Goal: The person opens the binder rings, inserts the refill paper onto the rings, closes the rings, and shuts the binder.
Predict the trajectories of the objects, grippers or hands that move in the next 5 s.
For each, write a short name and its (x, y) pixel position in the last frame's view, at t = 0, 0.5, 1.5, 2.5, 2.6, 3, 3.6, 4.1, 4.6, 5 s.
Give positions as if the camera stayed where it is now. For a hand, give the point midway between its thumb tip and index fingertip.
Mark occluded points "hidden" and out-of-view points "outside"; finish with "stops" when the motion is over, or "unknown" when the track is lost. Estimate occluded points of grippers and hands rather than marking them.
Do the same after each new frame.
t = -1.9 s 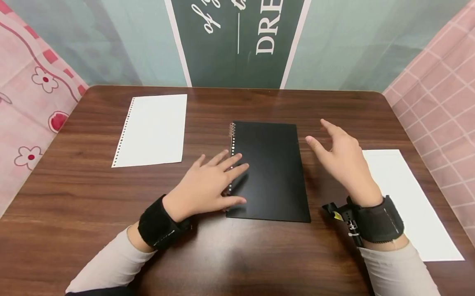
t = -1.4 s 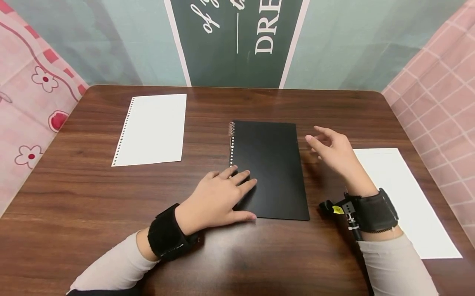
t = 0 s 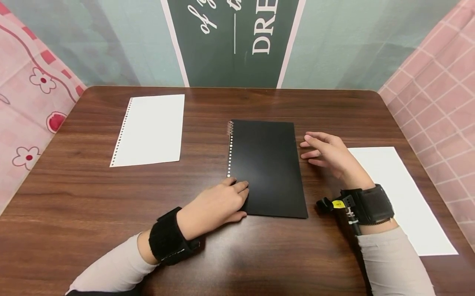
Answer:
black ring binder: (266, 168) (267, 166) (268, 167) (271, 163) (270, 163) (265, 161) (260, 164) (256, 169) (256, 172) (251, 174)
left hand: (251, 206) (250, 202) (247, 207) (261, 206) (259, 206) (257, 209) (248, 208) (234, 206) (224, 207) (214, 210)
right hand: (311, 133) (312, 135) (305, 147) (309, 133) (307, 129) (298, 117) (277, 106) (253, 103) (239, 109) (247, 116)

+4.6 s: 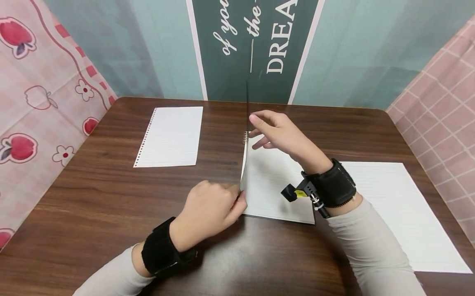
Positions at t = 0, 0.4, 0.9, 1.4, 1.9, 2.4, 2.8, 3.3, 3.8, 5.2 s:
black ring binder: (269, 173) (265, 173) (259, 171) (253, 170) (247, 170) (248, 170) (252, 171) (257, 171) (263, 172) (268, 173)
left hand: (238, 202) (229, 204) (220, 204) (224, 207) (215, 203) (214, 200) (214, 206) (218, 205) (225, 207) (204, 200)
right hand: (255, 117) (261, 124) (279, 135) (284, 158) (287, 161) unknown

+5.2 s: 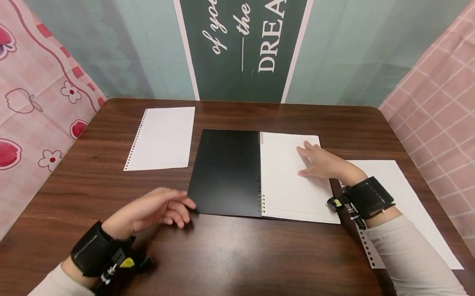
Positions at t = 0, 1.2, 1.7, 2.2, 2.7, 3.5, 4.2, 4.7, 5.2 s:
left hand: (195, 204) (265, 115) (263, 128) (264, 133) (264, 134) (263, 133) (261, 144) stops
right hand: (304, 160) (272, 123) (268, 131) (268, 135) (268, 136) (268, 135) (270, 143) (269, 145) (270, 139)

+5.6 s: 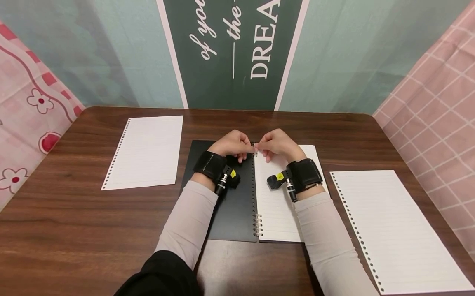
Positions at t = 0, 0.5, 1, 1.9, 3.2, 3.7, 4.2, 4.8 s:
left hand: (257, 152) (258, 151) (255, 151) (254, 152) (247, 153) (240, 158) (236, 178) (239, 201)
right hand: (263, 149) (262, 148) (263, 148) (265, 148) (265, 149) (272, 163) (277, 184) (273, 208)

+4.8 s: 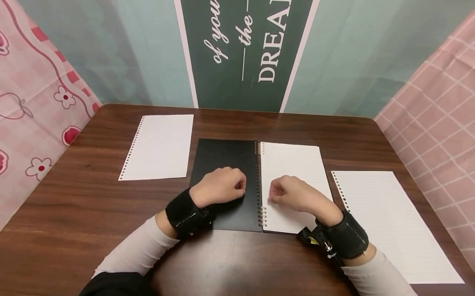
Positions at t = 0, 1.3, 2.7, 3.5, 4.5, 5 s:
left hand: (246, 194) (261, 209) (260, 226) (260, 226) (261, 219) (258, 219)
right hand: (278, 202) (273, 209) (276, 228) (275, 223) (273, 211) (274, 212)

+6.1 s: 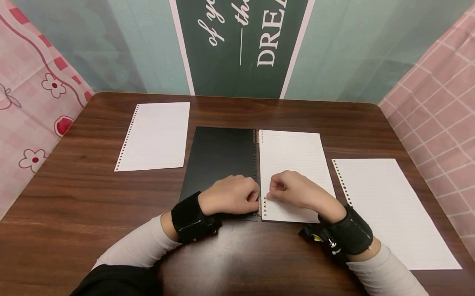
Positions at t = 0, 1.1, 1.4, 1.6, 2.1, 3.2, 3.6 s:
left hand: (254, 207) (275, 203) (285, 202) (291, 204) (308, 207) (325, 213) (332, 212)
right hand: (278, 198) (292, 191) (299, 191) (306, 191) (318, 191) (357, 180) (374, 179)

